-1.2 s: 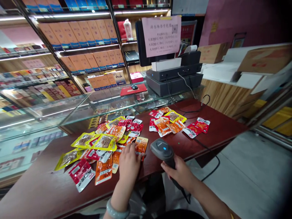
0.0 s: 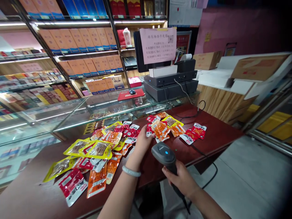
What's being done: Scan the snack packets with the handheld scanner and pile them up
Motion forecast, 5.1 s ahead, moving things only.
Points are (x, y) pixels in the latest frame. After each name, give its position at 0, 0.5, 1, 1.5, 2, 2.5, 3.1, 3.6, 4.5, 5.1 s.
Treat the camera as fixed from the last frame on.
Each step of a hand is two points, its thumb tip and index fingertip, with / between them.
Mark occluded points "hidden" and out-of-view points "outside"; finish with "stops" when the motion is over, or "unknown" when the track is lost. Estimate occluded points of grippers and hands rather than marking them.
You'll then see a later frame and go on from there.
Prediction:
red snack packet: (132, 131) (135, 132) (132, 151) (138, 146) (144, 142) (148, 139) (151, 131) (151, 131) (151, 131) hidden
red snack packet: hidden hidden hidden hidden (120, 155) (120, 155) (120, 155) (132, 159) (137, 150) (148, 139)
left hand: (153, 134)/(148, 126) (141, 138)/(136, 132) (123, 156)/(131, 154) (141, 148)/(131, 148) (141, 148)/(137, 146) (148, 145)/(143, 143) (146, 150)/(139, 139) (123, 160)/(128, 147) (137, 155)/(132, 153) (149, 140)/(143, 141)
right hand: (162, 168)/(165, 171) (160, 169)/(162, 169) (159, 171)/(162, 171) (158, 173)/(158, 171) (160, 170)/(160, 168) (160, 169)/(161, 168) (163, 169)/(165, 172) (156, 174)/(159, 173) (156, 177)/(154, 174) (163, 170)/(163, 170)

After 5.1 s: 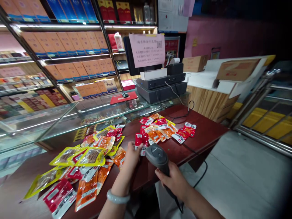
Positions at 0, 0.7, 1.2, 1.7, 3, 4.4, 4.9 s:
red snack packet: (142, 141) (160, 124) stops
orange snack packet: (119, 156) (125, 157) (128, 163) (134, 163) (156, 130) (165, 123) (165, 123)
yellow snack packet: (92, 157) (92, 157) (92, 157) (92, 157) (92, 157) (91, 159) (98, 153)
left hand: (143, 142)/(137, 144) (131, 161)/(126, 151) (130, 167)/(123, 163) (132, 170)/(124, 159) (159, 136)/(152, 136) (99, 162)/(108, 158) (110, 160)/(111, 161)
right hand: (156, 171)/(155, 171) (153, 172)/(158, 174) (147, 177)/(148, 176) (148, 182)/(145, 174) (159, 171)/(157, 164) unknown

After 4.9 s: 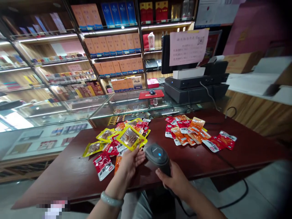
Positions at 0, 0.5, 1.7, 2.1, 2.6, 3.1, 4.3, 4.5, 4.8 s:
yellow snack packet: (130, 137) (147, 137) (188, 124) stops
orange snack packet: (119, 164) (119, 164) (119, 164) (123, 161) (129, 169) (129, 163) (170, 138) (183, 130) hidden
left hand: (139, 146)/(140, 147) (159, 150)/(153, 153) (155, 154)/(155, 151) (125, 167)/(112, 164) (129, 170)/(121, 170) (129, 170)/(121, 168) (174, 147)/(168, 145) (187, 134)/(179, 133) (196, 123)/(190, 122)

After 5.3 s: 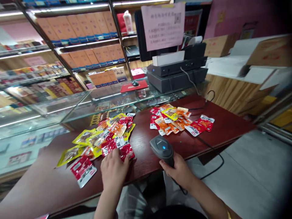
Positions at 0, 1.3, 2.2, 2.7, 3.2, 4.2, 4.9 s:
red snack packet: (126, 152) (123, 146) (133, 143) hidden hidden (212, 123) (212, 123)
orange snack packet: (117, 156) (117, 156) (117, 156) (117, 156) (117, 156) (117, 156) (127, 153)
left hand: (128, 152)/(121, 153) (122, 141)/(121, 138) (136, 141)/(128, 137) unknown
right hand: (161, 160)/(159, 157) (158, 169)/(155, 161) (159, 168)/(157, 160) (158, 166)/(155, 160) (162, 160)/(159, 153) (174, 156)/(171, 151) (153, 169)/(151, 162)

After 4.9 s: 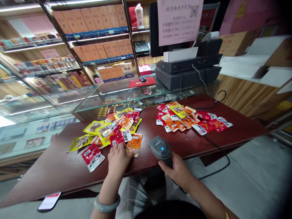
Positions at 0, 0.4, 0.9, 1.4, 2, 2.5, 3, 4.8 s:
orange snack packet: (134, 144) (136, 135) (137, 129) (176, 109) (192, 103) stops
red snack packet: (120, 137) (120, 137) (120, 137) (120, 137) (126, 142) (126, 142) (128, 138) hidden
left hand: (133, 150)/(126, 149) (134, 139)/(130, 137) (138, 135)/(134, 130) (178, 111)/(175, 107) (129, 144)/(122, 141) (127, 143)/(126, 133) (124, 131)/(122, 132) (132, 129)/(128, 125)
right hand: (160, 162)/(158, 155) (161, 165)/(158, 158) (161, 167)/(158, 160) (175, 158)/(171, 150) (167, 159)/(166, 157) (158, 165)/(157, 158) (161, 164)/(159, 157) (167, 160)/(165, 156)

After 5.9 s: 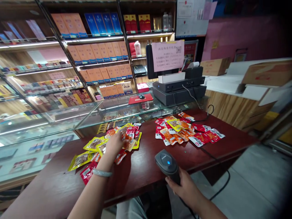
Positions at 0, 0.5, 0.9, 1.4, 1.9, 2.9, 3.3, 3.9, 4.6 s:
orange snack packet: (128, 142) (142, 141) (145, 142) (168, 127) (174, 125) stops
yellow snack packet: (136, 141) (136, 141) (136, 141) (136, 141) (136, 141) (142, 151) (146, 151) (151, 152) (171, 145)
left hand: (126, 140)/(123, 138) (138, 141)/(133, 144) (141, 142)/(136, 144) (167, 130)/(164, 128) (154, 139)/(150, 132) (142, 158)/(134, 148) (145, 151)/(135, 151) (150, 152)/(144, 151) (162, 149)/(159, 140)
right hand: (167, 177)/(164, 169) (160, 168)/(157, 162) (165, 165)/(164, 163) (176, 160)/(174, 158) (175, 160)/(176, 162) (166, 171)/(166, 170) (167, 171)/(165, 168) (171, 172)/(171, 172) (176, 168)/(178, 172)

